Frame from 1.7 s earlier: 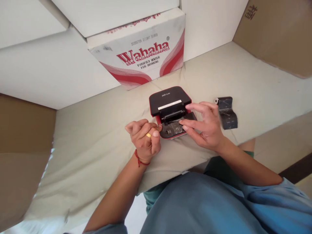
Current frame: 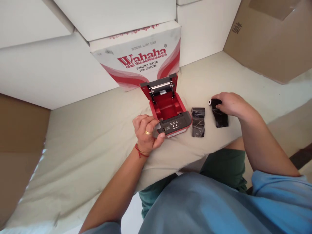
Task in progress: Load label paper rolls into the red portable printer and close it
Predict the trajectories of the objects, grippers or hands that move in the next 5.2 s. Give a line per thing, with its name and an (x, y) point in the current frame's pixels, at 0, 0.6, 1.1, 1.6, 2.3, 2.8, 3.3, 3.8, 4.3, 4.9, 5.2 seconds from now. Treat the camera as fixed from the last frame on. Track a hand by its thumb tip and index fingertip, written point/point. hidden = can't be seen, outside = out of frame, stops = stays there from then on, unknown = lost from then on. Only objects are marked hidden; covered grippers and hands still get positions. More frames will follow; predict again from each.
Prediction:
black label paper roll: (219, 111) (188, 114) (164, 114) (163, 117) (167, 114) (172, 122) (171, 124) (171, 124) (171, 124) (170, 116) (182, 114)
left hand: (163, 134)/(159, 122) (164, 133)/(163, 120) (165, 133)/(163, 121) (165, 134)/(164, 122) (169, 133)/(174, 128) (167, 133)/(172, 128) unknown
right hand: (217, 104)/(210, 99) (195, 106)/(190, 97) (167, 106)/(162, 107) (180, 136)/(169, 125) (177, 66)/(165, 69) (180, 109)/(174, 110) (171, 121)/(171, 111) (179, 131)/(173, 128) (194, 116)/(184, 119) (170, 107)/(168, 110) (187, 108)/(183, 105)

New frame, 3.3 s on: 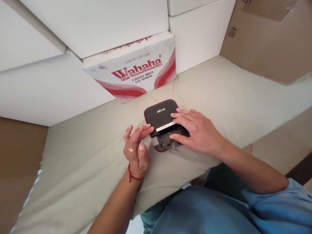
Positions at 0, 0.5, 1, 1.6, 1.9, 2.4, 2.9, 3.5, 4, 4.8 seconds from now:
red and black portable printer: (165, 125) (167, 123) (164, 120) (166, 121) (163, 120) (165, 120) (165, 119) (167, 119) (166, 117) (166, 123)
black label paper roll: (197, 143) (197, 143) (197, 143) (197, 143) (197, 143) (199, 129) (185, 126) (165, 122) (165, 125) (169, 135)
black label paper roll: (168, 140) (168, 140) (168, 140) (168, 127) (180, 128) (218, 119) stops
right hand: (170, 135)/(169, 123) (178, 146)/(172, 142) (193, 132)/(183, 134) (168, 117)/(167, 120) (185, 121)/(181, 116) (198, 120)/(194, 116) unknown

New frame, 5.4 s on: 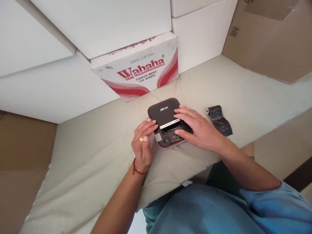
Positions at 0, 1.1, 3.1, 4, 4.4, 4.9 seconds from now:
red and black portable printer: (167, 122) (165, 124) (167, 117) (168, 116) (169, 115) (172, 114)
black label paper roll: (171, 135) (171, 135) (221, 120) (220, 121) stops
black label paper roll: (218, 119) (218, 119) (218, 119) (206, 129) (168, 134) (169, 129)
left hand: (143, 138)/(158, 128) (160, 135)/(146, 113) (148, 130)/(153, 127) (152, 128)/(155, 127) (153, 129)/(156, 128) (154, 129)/(157, 129)
right hand: (175, 131)/(171, 118) (188, 141)/(181, 135) (215, 110)/(212, 108) (199, 127)/(193, 125) (163, 117)/(162, 118) unknown

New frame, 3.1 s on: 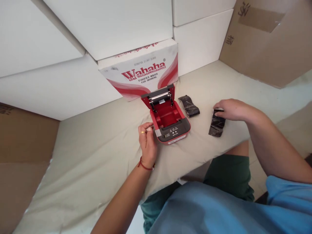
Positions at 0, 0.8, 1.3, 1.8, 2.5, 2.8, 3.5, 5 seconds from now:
black label paper roll: (189, 106) (202, 125) (168, 131) (169, 126) (169, 121) (169, 121) (168, 122) (170, 119)
left hand: (149, 126)/(153, 124) (153, 125)/(155, 125) (154, 126)/(156, 125) (154, 126)/(157, 126) (154, 125)/(156, 127) (155, 125)/(156, 127) (155, 125)/(157, 127) (154, 129)/(155, 123)
right hand: (212, 110)/(210, 109) (195, 122)/(190, 122) (163, 115)/(162, 116) unknown

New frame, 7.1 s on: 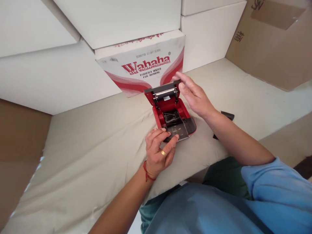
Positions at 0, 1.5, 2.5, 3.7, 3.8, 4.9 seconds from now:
black label paper roll: (227, 117) (227, 117) (227, 117) (227, 117) (227, 117) (221, 126)
black label paper roll: (173, 122) (176, 132) (176, 132) (171, 116) (171, 115) (201, 106)
left hand: (171, 142)/(180, 136) (151, 136)/(147, 116) (159, 128)/(144, 109) (161, 129)/(155, 112) stops
right hand: (180, 83)/(173, 73) (178, 126)/(179, 117) (186, 141)/(181, 129) unknown

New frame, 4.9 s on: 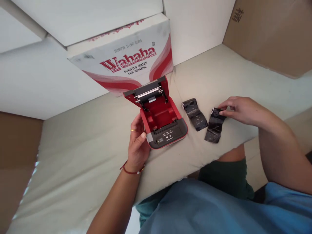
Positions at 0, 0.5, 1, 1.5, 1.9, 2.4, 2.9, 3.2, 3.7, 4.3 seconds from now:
red and black portable printer: (161, 117) (161, 116) (162, 117) (163, 115) (162, 117) (161, 122) stops
black label paper roll: (215, 122) (225, 134) (161, 122) (160, 124) (161, 123) (163, 135) stops
left hand: (144, 134)/(141, 115) (145, 130)/(142, 118) (144, 152)/(140, 129) (161, 151)/(165, 139) (164, 151)/(167, 140) (162, 151)/(168, 142) (139, 138)/(126, 118) (140, 137)/(144, 120) (146, 138)/(151, 127) (150, 134)/(129, 110)
right hand: (220, 111)/(216, 109) (232, 135)/(215, 132) (164, 115)/(161, 115) (155, 108)/(154, 110) (160, 86)/(153, 85) (169, 130)/(169, 124) (174, 132)/(164, 121) stops

